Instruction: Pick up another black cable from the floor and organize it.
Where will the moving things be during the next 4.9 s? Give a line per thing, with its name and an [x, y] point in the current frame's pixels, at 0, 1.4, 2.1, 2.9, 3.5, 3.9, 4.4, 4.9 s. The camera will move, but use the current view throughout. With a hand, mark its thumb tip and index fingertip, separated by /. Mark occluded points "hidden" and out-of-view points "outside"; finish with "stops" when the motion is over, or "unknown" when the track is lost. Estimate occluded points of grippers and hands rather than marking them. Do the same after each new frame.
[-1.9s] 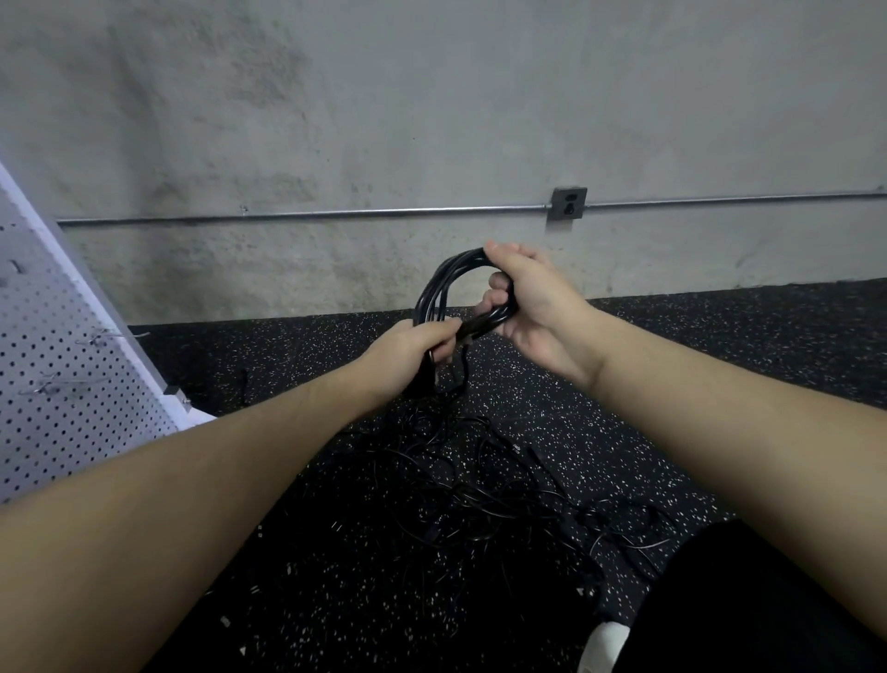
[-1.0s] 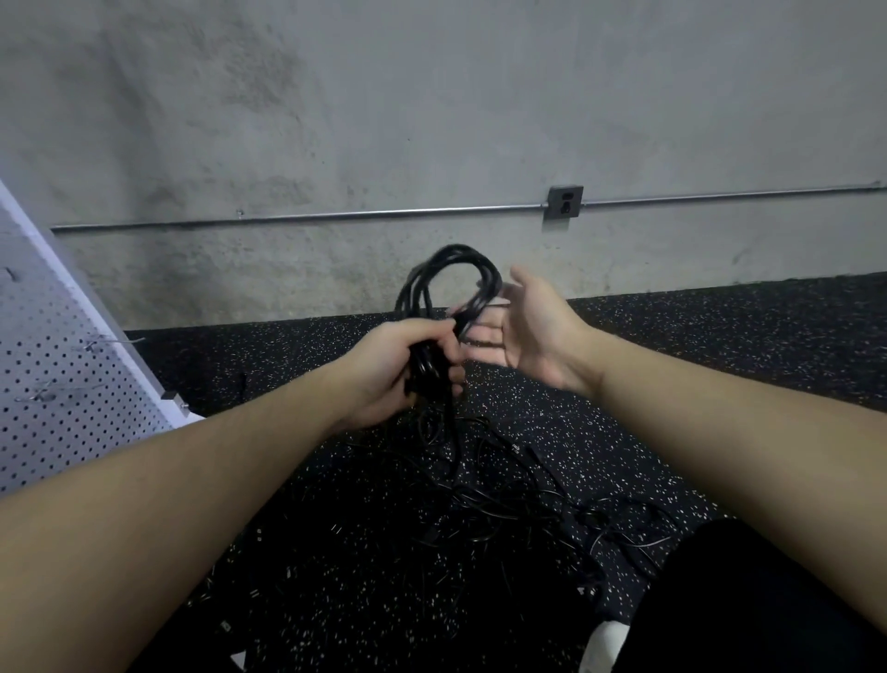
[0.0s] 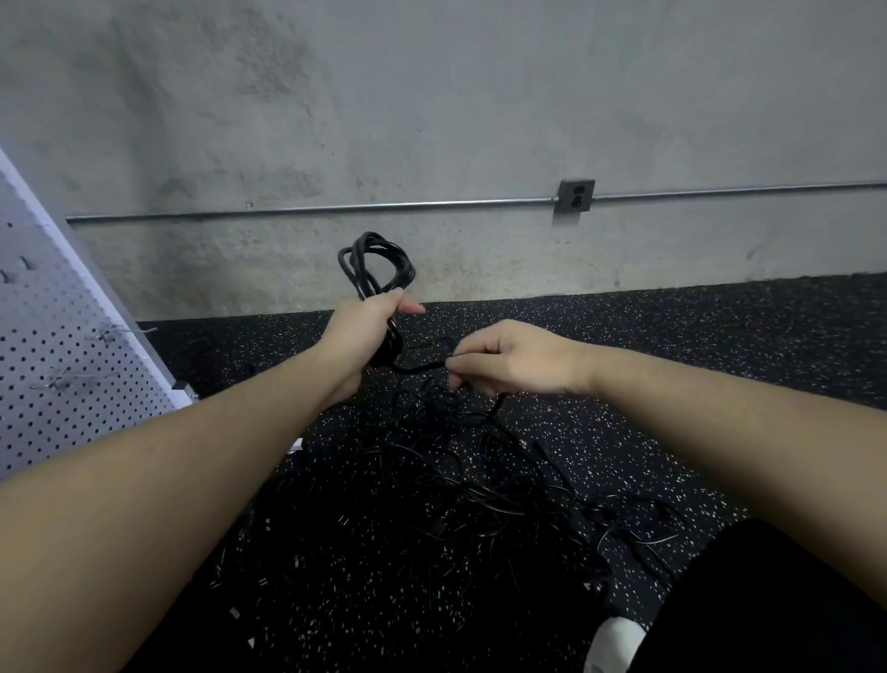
thick black power cable: [380, 287] [440, 297] [457, 306] [475, 305] [402, 266] [388, 302] [454, 331] [464, 312]
left hand: [404, 290]/[427, 313] [434, 322]/[425, 365] [471, 334]/[447, 371] [509, 317]/[506, 351] [429, 257]/[417, 300] [418, 305]/[402, 350] [466, 363]/[440, 393] [475, 341]/[447, 384]
right hand: [444, 360]/[452, 388] [483, 253]/[488, 256] [496, 251]/[506, 256] [527, 269]/[493, 283] [499, 426]/[521, 431] [479, 323]/[492, 356] [469, 274]/[504, 293] [489, 249]/[520, 248]

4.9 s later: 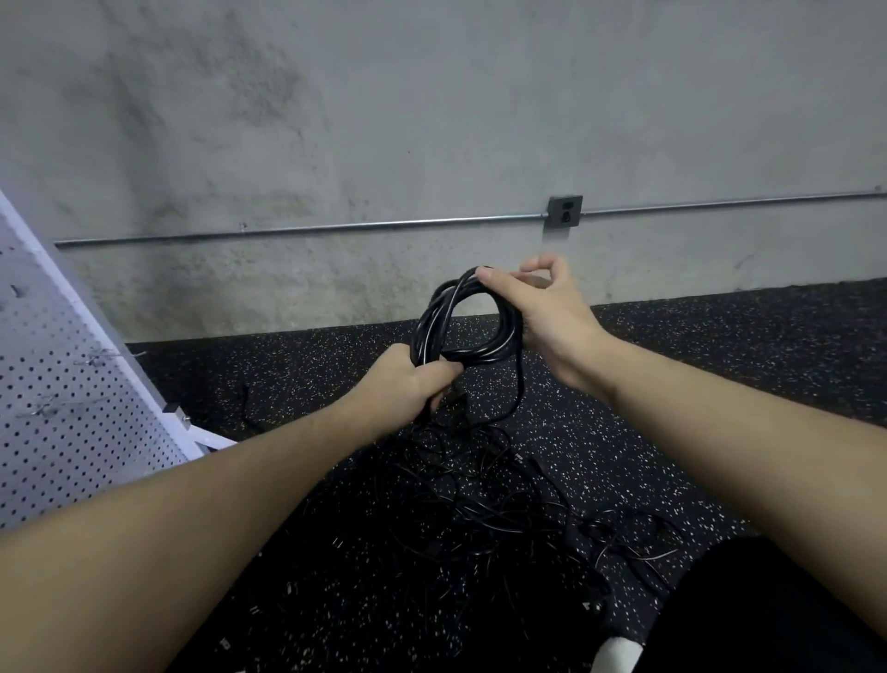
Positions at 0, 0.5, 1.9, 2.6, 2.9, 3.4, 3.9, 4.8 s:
thick black power cable: [450, 333] [448, 319] [353, 292] [430, 323] [429, 316] [451, 330] [458, 331] [395, 293]
left hand: [462, 361]/[435, 404] [481, 350]/[460, 400] [393, 296]/[407, 323] [453, 354]/[447, 390] [431, 352]/[422, 390] [469, 367]/[466, 398] [482, 366]/[494, 404] [436, 285]/[409, 327]
right hand: [473, 271]/[505, 268] [490, 240]/[503, 285] [457, 405]/[481, 426] [457, 303]/[470, 327] [478, 275]/[475, 287] [470, 259]/[508, 278] [482, 261]/[484, 276] [463, 429]/[498, 439]

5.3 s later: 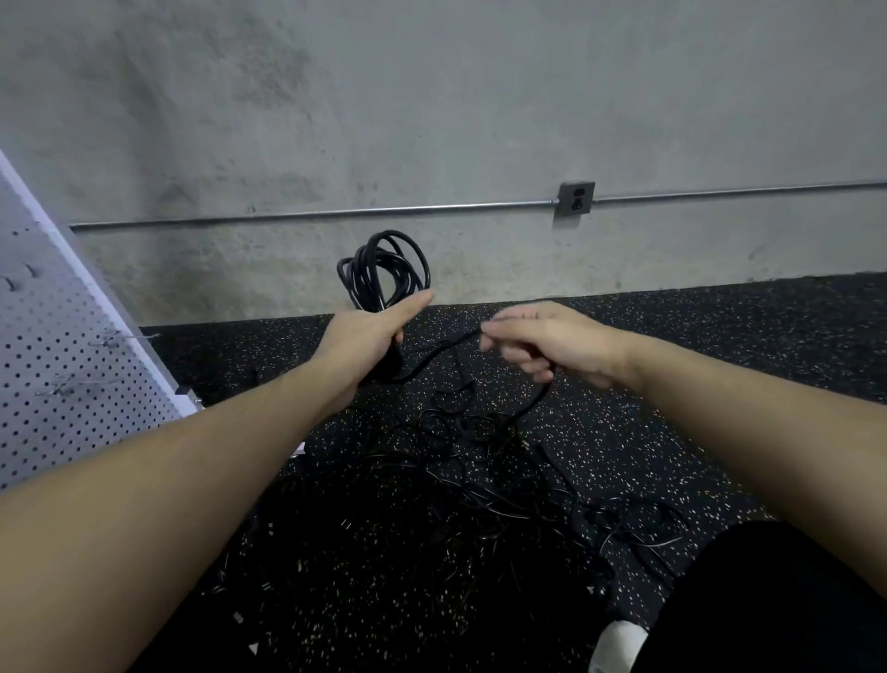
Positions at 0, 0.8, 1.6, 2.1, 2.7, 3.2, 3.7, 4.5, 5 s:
thick black power cable: [381, 291] [445, 317] [464, 322] [456, 296] [408, 275] [426, 303] [440, 307] [457, 334] [454, 321]
left hand: [431, 287]/[400, 338] [455, 347]/[443, 370] [478, 368]/[474, 397] [466, 327]/[461, 350] [430, 298]/[432, 309] [460, 311]/[472, 337] [463, 331]/[449, 360] [470, 364]/[470, 394] [472, 353]/[449, 382]
right hand: [482, 330]/[483, 353] [488, 267]/[469, 281] [488, 244]/[485, 263] [499, 393]/[451, 374] [453, 390]/[489, 414] [467, 301]/[470, 335] [466, 332]/[498, 351] [485, 279]/[499, 294] [486, 255]/[485, 263]

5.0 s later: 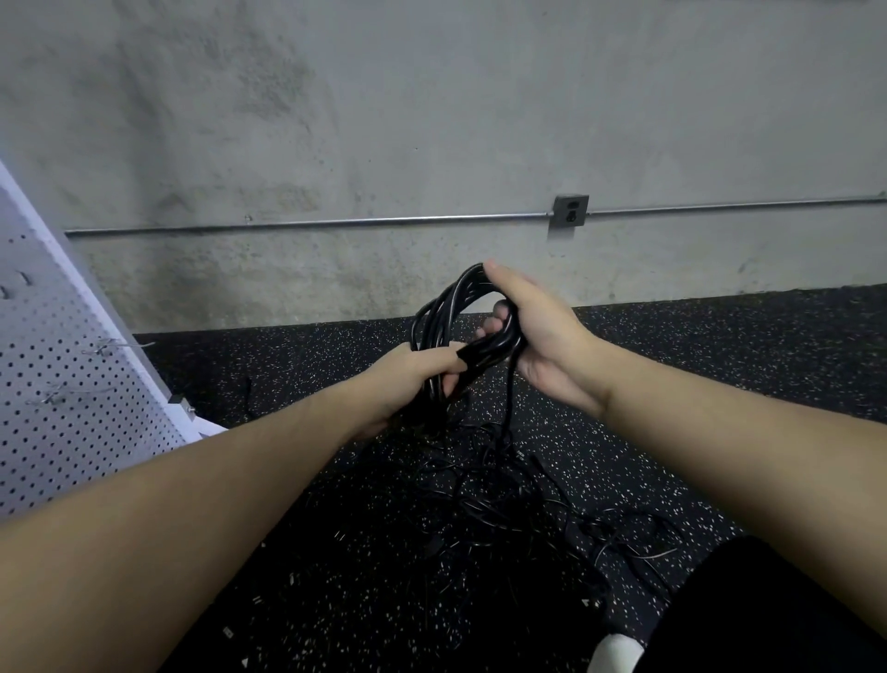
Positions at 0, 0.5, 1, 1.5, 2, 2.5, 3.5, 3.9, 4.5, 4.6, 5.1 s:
thick black power cable: [450, 333] [468, 327] [402, 286] [423, 342] [448, 332] [455, 360] [445, 344] [457, 354] [436, 322] [429, 324] [391, 321]
left hand: [468, 366]/[445, 394] [486, 359]/[485, 383] [420, 305]/[407, 329] [448, 360]/[448, 382] [474, 317]/[472, 375] [457, 397]/[440, 415] [459, 372]/[434, 394] [470, 378]/[456, 401] [462, 339]/[464, 359] [457, 337]/[459, 357] [423, 334]/[441, 338]
right hand: [482, 268]/[481, 276] [522, 269]/[474, 292] [463, 451]/[498, 460] [453, 384]/[482, 378] [489, 284]/[472, 308] [490, 325]/[516, 313] [481, 295]/[486, 297] [489, 289]/[458, 306] [478, 336]/[489, 379] [476, 341]/[497, 384] [524, 369]/[495, 362]

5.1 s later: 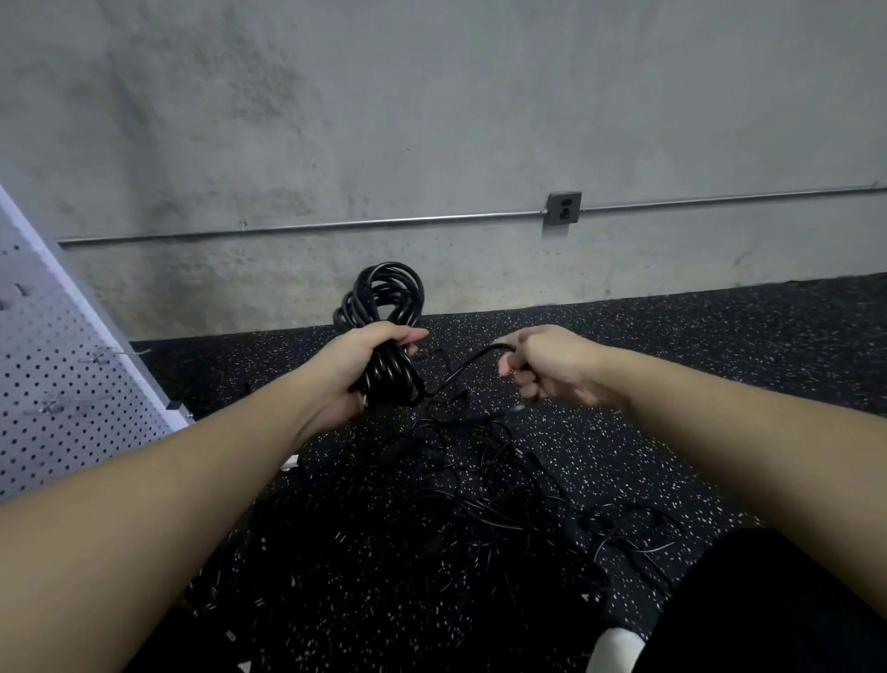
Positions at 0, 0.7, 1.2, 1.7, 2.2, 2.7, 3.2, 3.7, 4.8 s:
thick black power cable: [383, 322] [437, 346] [462, 334] [470, 327] [453, 330] [425, 323] [410, 327] [453, 384] [425, 322]
left hand: [415, 335]/[433, 338] [472, 386]/[485, 386] [464, 353]/[466, 367] [495, 372]/[510, 373] [471, 376]/[479, 374] [431, 360]/[438, 359] [428, 354]/[420, 344] [455, 356]/[450, 387] [407, 355]/[406, 293]
right hand: [516, 366]/[488, 360] [446, 294]/[437, 316] [483, 274]/[500, 293] [494, 258]/[515, 271] [475, 278]/[449, 315] [449, 418]/[475, 415] [458, 370]/[474, 376] [460, 339]/[484, 334] [457, 383]/[481, 405]

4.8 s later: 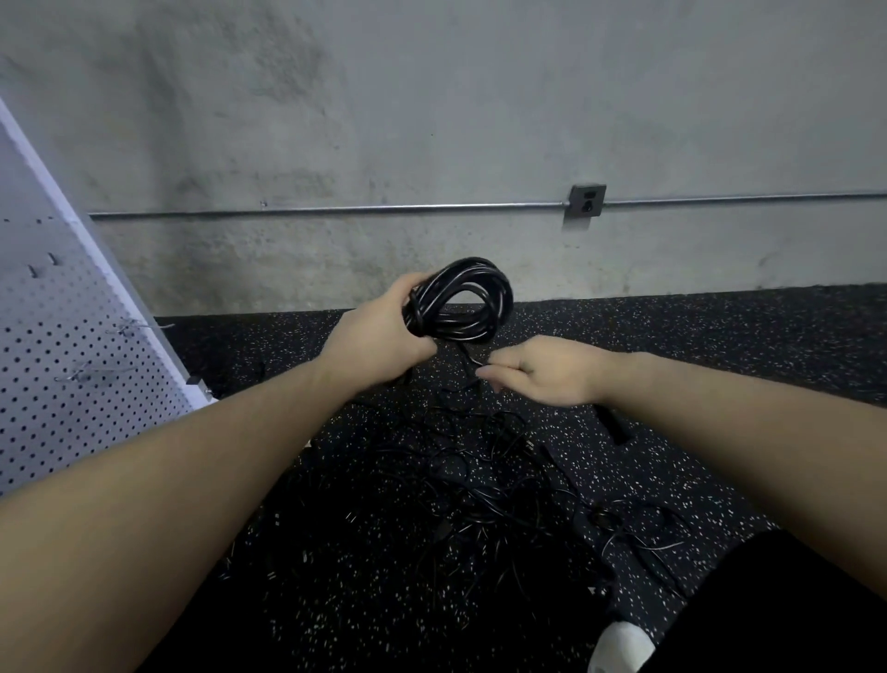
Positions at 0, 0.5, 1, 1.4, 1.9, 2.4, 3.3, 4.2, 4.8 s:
thick black power cable: [450, 308] [436, 367] [493, 405] [497, 363] [463, 315] [455, 312] [452, 298] [454, 312] [461, 325]
left hand: [432, 341]/[432, 278] [439, 389]/[419, 355] [475, 451]/[478, 386] [474, 402]/[470, 365] [484, 337]/[454, 307] [484, 334]/[463, 303] [477, 310]/[464, 300] [484, 327]/[467, 308] [498, 328]/[485, 321]
right hand: [480, 371]/[502, 394] [439, 374]/[427, 366] [475, 356]/[475, 351] [505, 355]/[495, 360] [495, 343]/[496, 321] [478, 283]/[476, 291] [488, 284]/[473, 280] [487, 320]/[477, 306] [480, 292]/[463, 300]

